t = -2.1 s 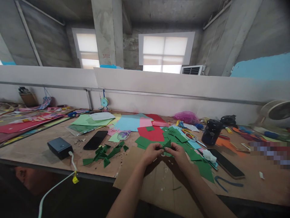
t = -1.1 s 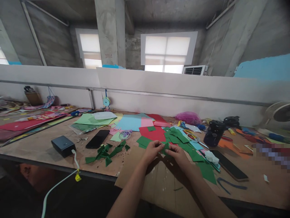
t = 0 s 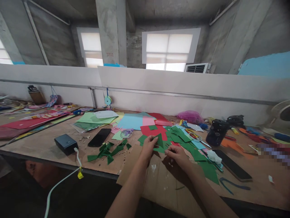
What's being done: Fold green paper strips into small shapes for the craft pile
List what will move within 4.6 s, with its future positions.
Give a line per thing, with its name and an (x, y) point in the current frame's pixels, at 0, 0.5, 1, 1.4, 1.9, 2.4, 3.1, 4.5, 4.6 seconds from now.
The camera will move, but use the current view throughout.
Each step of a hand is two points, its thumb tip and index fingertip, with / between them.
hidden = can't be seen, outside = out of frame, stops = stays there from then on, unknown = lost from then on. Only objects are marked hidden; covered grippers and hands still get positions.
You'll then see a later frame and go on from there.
small folded green paper piece: (160, 142) (164, 145) (164, 145) (165, 144) (165, 144) (166, 145) (165, 144) (167, 143) (167, 143)
left hand: (161, 138)/(159, 141) (165, 143)/(161, 145) (166, 145)/(162, 147) (167, 144)/(163, 147) (167, 144)/(165, 146) (168, 145)/(166, 147) (166, 141)/(164, 145) (168, 143)/(164, 146) (168, 143)/(164, 146)
right hand: (166, 151)/(169, 155) (167, 152)/(164, 150) unknown

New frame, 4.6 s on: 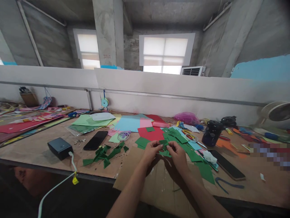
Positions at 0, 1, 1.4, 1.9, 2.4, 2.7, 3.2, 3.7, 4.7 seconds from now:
right hand: (168, 146)/(167, 147) (168, 144)/(167, 147) (168, 145)/(168, 148) (168, 145)/(168, 149) (167, 148)/(167, 146) (167, 149)/(167, 148) (165, 148)/(165, 148) (166, 147)/(166, 148) (166, 148)/(169, 153)

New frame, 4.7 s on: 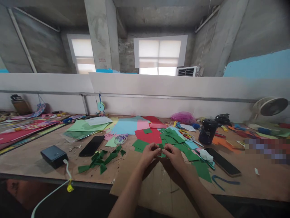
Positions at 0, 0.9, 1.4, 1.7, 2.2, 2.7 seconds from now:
left hand: (163, 150)/(159, 150) (162, 148)/(158, 149) (162, 147)/(159, 149) (162, 147)/(158, 150) (159, 143)/(157, 148) (161, 145)/(158, 148)

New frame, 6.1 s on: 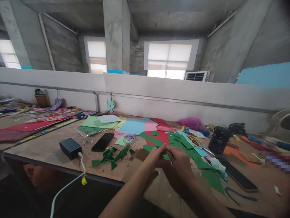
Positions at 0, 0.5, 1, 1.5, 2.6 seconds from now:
right hand: (169, 151)/(165, 147) (174, 150)/(173, 146) (175, 150)/(174, 147) (177, 148)/(175, 147) (189, 154)/(188, 151)

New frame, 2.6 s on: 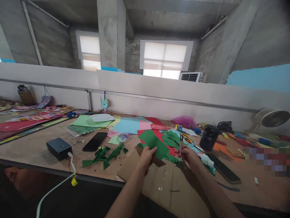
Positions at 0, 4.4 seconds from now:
red-handled scissors: (181, 149) (173, 153)
right hand: (180, 152)/(180, 149) (171, 149)/(173, 159)

